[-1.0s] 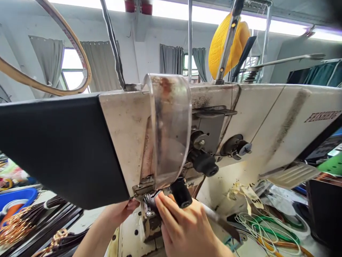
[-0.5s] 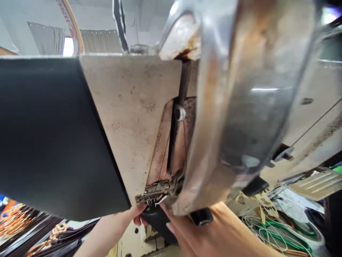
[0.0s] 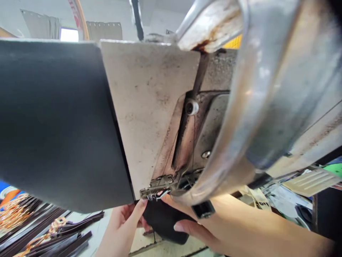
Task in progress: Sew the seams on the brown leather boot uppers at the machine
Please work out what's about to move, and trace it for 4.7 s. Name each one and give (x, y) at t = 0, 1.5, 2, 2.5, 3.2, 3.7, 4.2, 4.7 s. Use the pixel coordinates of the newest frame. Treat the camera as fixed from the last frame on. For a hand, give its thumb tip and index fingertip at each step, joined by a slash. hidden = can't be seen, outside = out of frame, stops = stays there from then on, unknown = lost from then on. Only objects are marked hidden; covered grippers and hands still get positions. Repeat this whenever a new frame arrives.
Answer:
dark brown leather boot upper: (167, 221) (152, 222) (208, 222) (221, 211) (221, 206) (213, 204) (225, 205) hidden
left hand: (151, 198)/(147, 209) (143, 204)/(134, 205) unknown

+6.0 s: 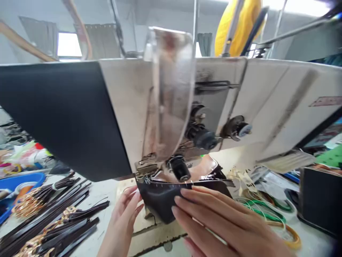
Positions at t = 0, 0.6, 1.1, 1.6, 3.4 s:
dark brown leather boot upper: (168, 198) (161, 207) (160, 208) (164, 208) (150, 226)
left hand: (134, 190)/(133, 190) (150, 181)/(150, 193) (150, 182)/(147, 192) (152, 192)/(155, 207) (95, 222)/(101, 227)
right hand: (195, 228)/(175, 213) (177, 216)/(152, 181) (172, 212)/(157, 192) (175, 203)/(166, 194) (170, 238)/(153, 231)

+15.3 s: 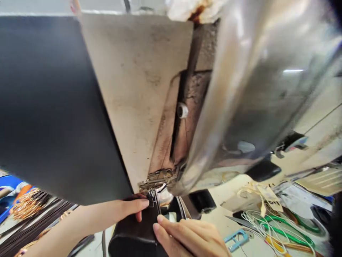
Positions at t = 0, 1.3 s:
dark brown leather boot upper: (142, 232) (141, 224)
right hand: (162, 244)/(160, 218) (175, 227)/(164, 221)

